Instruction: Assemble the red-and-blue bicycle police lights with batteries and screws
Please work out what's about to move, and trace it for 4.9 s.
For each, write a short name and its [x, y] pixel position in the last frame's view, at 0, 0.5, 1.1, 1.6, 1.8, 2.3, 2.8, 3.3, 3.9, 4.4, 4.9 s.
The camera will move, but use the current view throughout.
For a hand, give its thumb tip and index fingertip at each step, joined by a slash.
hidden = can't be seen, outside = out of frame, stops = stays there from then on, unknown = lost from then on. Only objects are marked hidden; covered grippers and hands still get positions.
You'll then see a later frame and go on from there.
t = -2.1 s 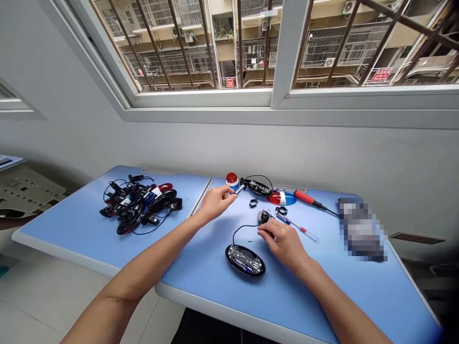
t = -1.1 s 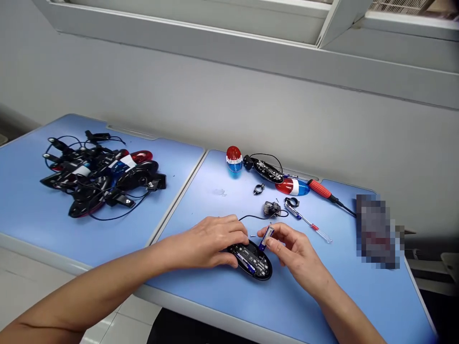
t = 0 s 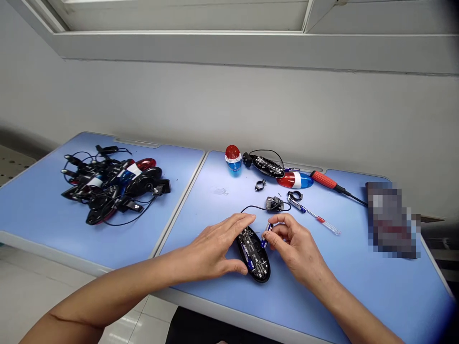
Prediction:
blue and silver battery: [267, 236] [263, 236] [260, 235] [263, 234] [265, 236] [266, 238] [262, 255] [257, 246] [259, 235] [259, 241] [257, 242]
left hand: [246, 272]/[258, 218] [247, 267]/[260, 227] [248, 255]/[254, 238] [246, 250]/[259, 233] [244, 248]/[256, 228] [242, 240]/[255, 224] [243, 240]/[258, 224] [248, 246]/[255, 215] [254, 274]/[258, 211] [256, 274]/[257, 213] [257, 282]/[258, 212]
right hand: [265, 230]/[268, 225] [260, 230]/[263, 225] [260, 234]/[259, 223] [265, 237]/[258, 220] [267, 237]/[259, 219] [271, 241]/[264, 236] [284, 245]/[258, 254] [263, 240]/[255, 219] [263, 234]/[259, 227] [263, 240]/[257, 233] [267, 235]/[261, 230]

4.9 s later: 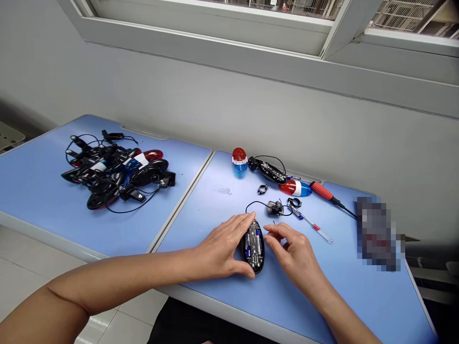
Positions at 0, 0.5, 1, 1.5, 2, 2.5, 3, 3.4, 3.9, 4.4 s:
blue and silver battery: [259, 242] [259, 246] [266, 253] [268, 255] [268, 255] [268, 255] hidden hidden hidden hidden
blue and silver battery: [296, 212] [296, 212] [296, 212] [305, 218] [304, 228] [396, 302] stops
red, white and blue light cover: [240, 161] [240, 161] [240, 161] [240, 161] [241, 161] [233, 155] [266, 236] [263, 240] [266, 244] [264, 244]
left hand: [255, 279]/[260, 214] [251, 257]/[261, 224] [249, 234]/[251, 222] [235, 197]/[235, 199] [238, 182]/[245, 173] [235, 167]/[235, 166] [261, 220]/[255, 223] [254, 223]/[248, 231] [249, 226]/[252, 226] [246, 214]/[245, 225]
right hand: [268, 236]/[261, 231] [261, 247]/[255, 243] [313, 217]/[305, 217] [305, 220]/[301, 214] [303, 222]/[299, 220] [304, 215]/[308, 198] [272, 261]/[273, 221] [261, 253]/[261, 219] [264, 256]/[266, 226] [263, 257]/[260, 225]

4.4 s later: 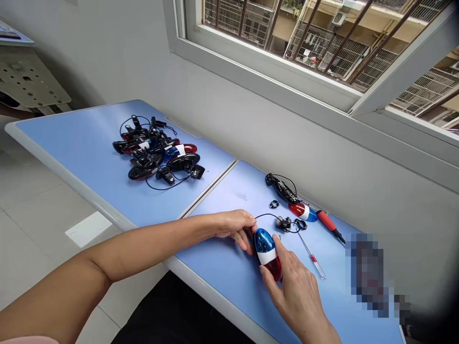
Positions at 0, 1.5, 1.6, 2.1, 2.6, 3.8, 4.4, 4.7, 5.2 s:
black oval bicycle light base with wired switch: [262, 255] [271, 246] [266, 244] [267, 240] [258, 231] [256, 222] [260, 224] [256, 241] [261, 243]
red, white and blue light cover: [267, 255] [278, 240] [273, 240] [270, 235] [266, 228] hidden [258, 218] [255, 242] hidden
left hand: [258, 223]/[256, 232] [270, 248]/[271, 211] [269, 255]/[275, 221] [274, 245]/[277, 220] [265, 240]/[273, 212] [264, 215]/[272, 237] [273, 245]/[276, 222] [268, 251]/[274, 230] [267, 254]/[268, 243]
right hand: [268, 265]/[270, 236] [286, 245]/[281, 233] [282, 248]/[279, 231] [274, 252]/[282, 223] [286, 252]/[283, 237] [295, 257]/[294, 256] [281, 251]/[277, 238] [279, 246]/[272, 232] [267, 262]/[266, 234]

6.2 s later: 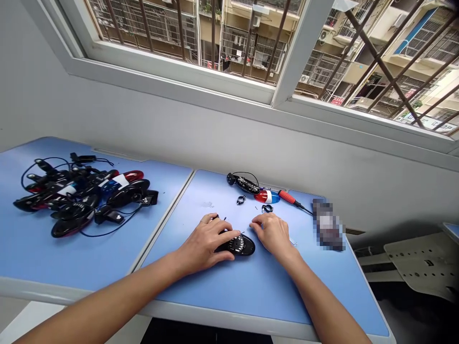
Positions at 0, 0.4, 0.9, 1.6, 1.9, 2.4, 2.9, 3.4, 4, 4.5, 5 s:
small screwdriver with clear and red handle: [284, 232] [284, 232] [284, 232] [284, 232] hidden hidden hidden hidden [285, 234] [287, 228] [277, 222]
tiny black screw: [250, 227] [252, 229] [256, 224] [256, 227] [256, 229] [257, 232] [249, 238] [249, 240] hidden hidden hidden
right hand: [253, 224]/[252, 225] [255, 229]/[252, 232] [261, 224]/[255, 225] [276, 231]/[271, 230] [272, 235]/[264, 234] [260, 231]/[256, 235] [251, 237]/[248, 241] [253, 238]/[248, 242] [292, 234]/[291, 233] [293, 224]/[292, 224] [283, 220]/[287, 222]

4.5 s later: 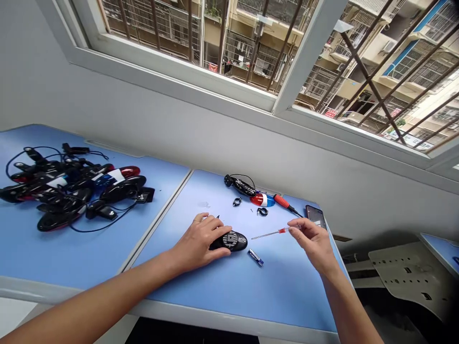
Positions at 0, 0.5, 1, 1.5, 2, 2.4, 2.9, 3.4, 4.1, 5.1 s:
small screwdriver with clear and red handle: [282, 230] [272, 226] [272, 232] [270, 234] [270, 234] [270, 234] [271, 239] stops
right hand: [287, 227]/[286, 227] [279, 222]/[282, 225] [277, 228]/[279, 228] [275, 231]/[277, 230] [274, 231]/[275, 221] [274, 233]/[275, 223] [276, 237]/[277, 241] [276, 237]/[273, 241] [271, 233]/[269, 238] [268, 239]/[263, 238]

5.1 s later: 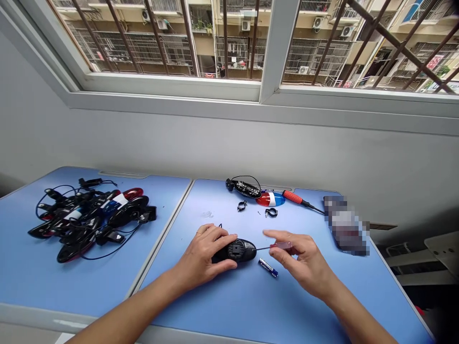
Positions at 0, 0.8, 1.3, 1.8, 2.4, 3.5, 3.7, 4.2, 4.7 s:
right hand: [271, 247]/[266, 247] [271, 244]/[273, 252] [272, 239]/[271, 245] [272, 242]/[273, 252] [274, 239]/[276, 247] [273, 248]/[274, 252] [268, 247]/[280, 259] [271, 252]/[271, 257] [279, 244]/[278, 254]

